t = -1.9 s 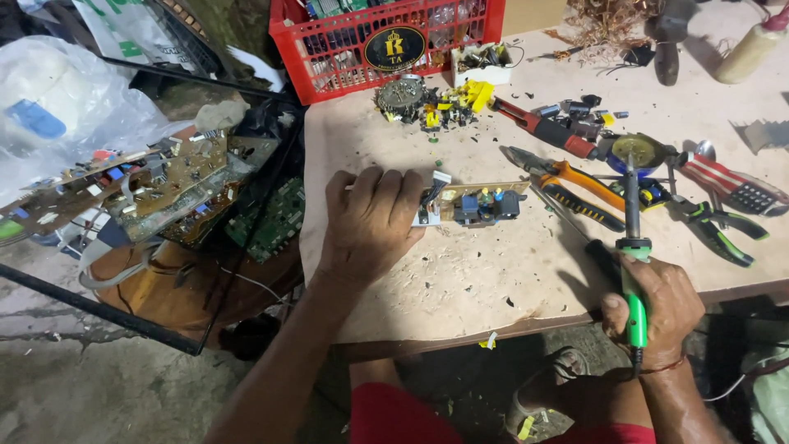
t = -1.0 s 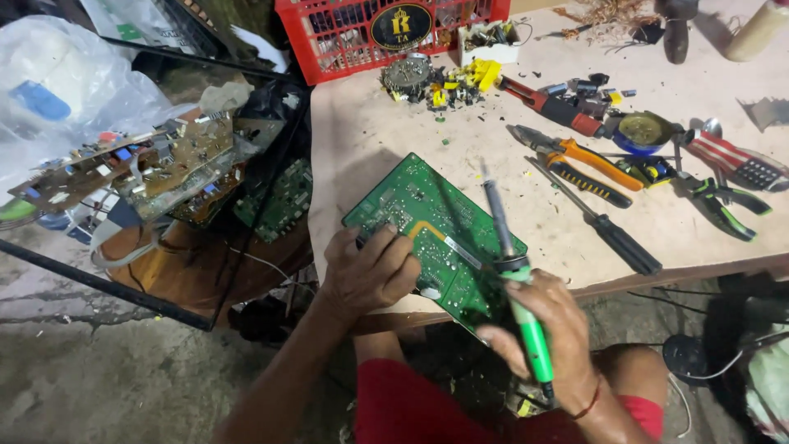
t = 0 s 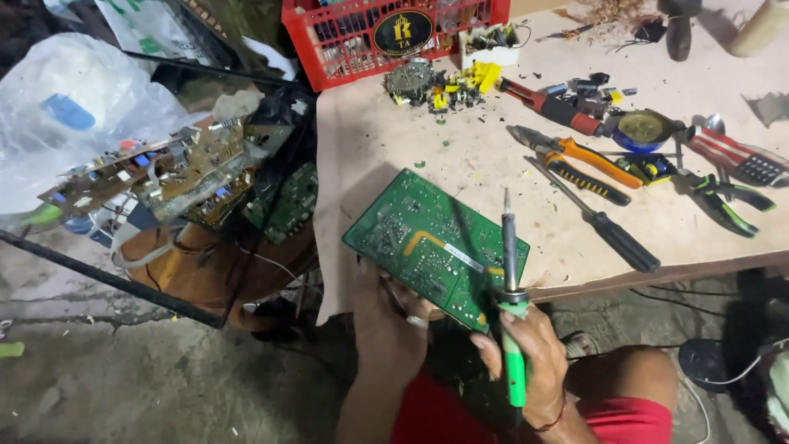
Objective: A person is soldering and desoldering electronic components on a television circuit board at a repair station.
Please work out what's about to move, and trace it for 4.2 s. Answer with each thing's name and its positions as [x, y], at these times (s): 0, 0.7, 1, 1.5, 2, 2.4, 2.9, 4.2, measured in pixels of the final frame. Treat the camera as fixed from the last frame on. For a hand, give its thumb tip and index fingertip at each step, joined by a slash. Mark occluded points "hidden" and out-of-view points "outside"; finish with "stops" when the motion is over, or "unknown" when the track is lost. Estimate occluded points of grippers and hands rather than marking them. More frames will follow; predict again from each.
green-handled soldering iron: [512, 301] [530, 359] [506, 348] [505, 350] [500, 347] [500, 348] [494, 346] [495, 342]
left hand: [380, 261]/[388, 275] [403, 277]/[394, 224] [399, 236]/[402, 217] [389, 256]/[407, 237] [389, 261]/[404, 239] [394, 265]/[405, 237] [393, 259]/[405, 238] [397, 266]/[404, 235]
right hand: [481, 344]/[510, 322] [534, 412]/[542, 373] [519, 388]/[527, 360] [521, 388]/[528, 359] [514, 386]/[520, 356] [514, 384]/[519, 357] [509, 384]/[514, 355] [510, 380]/[513, 349]

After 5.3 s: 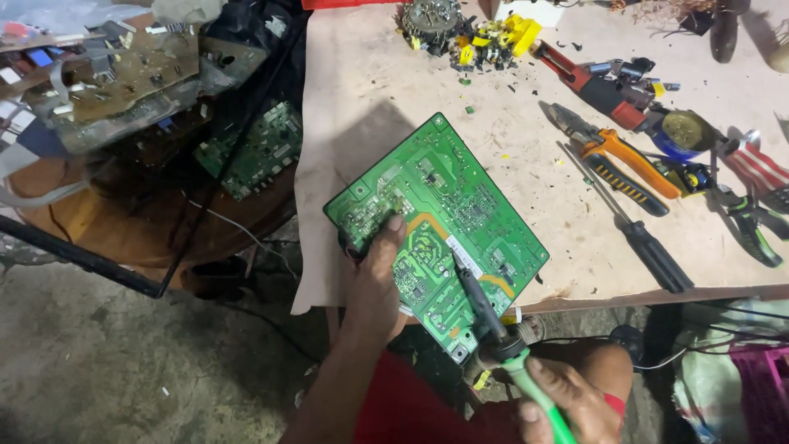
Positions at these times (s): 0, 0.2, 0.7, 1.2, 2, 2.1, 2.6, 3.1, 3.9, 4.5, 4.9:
right hand: [527, 374]/[528, 393] [550, 388]/[551, 359] [529, 393]/[535, 369] [530, 398]/[535, 371] [534, 392]/[538, 372] [531, 396]/[538, 372] [517, 396]/[520, 381] stops

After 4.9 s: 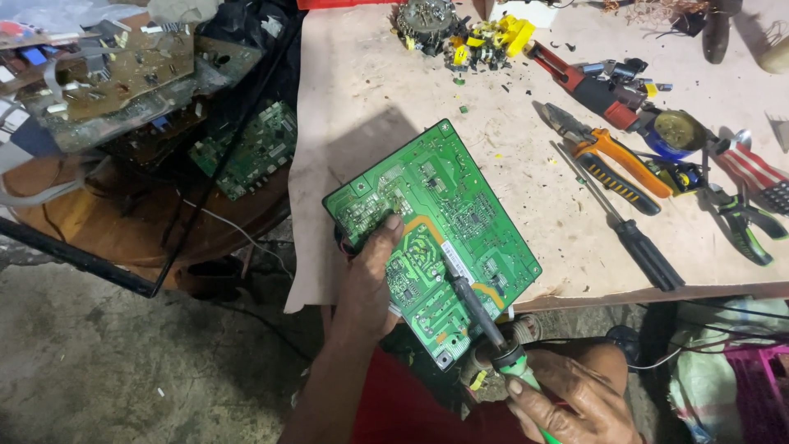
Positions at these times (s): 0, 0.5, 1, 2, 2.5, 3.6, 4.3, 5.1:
left hand: [386, 234]/[401, 218] [389, 227]/[399, 217] [389, 225]/[400, 222] [383, 236]/[395, 215] [385, 235]/[399, 217] [387, 225]/[403, 224] [369, 223]/[399, 235] [386, 217]/[400, 226]
right hand: [512, 396]/[511, 379] [510, 398]/[509, 375] [511, 400]/[507, 377] [500, 398]/[500, 374] [521, 405]/[530, 379] [534, 391]/[532, 365] [526, 394]/[532, 367] [536, 396]/[530, 361]

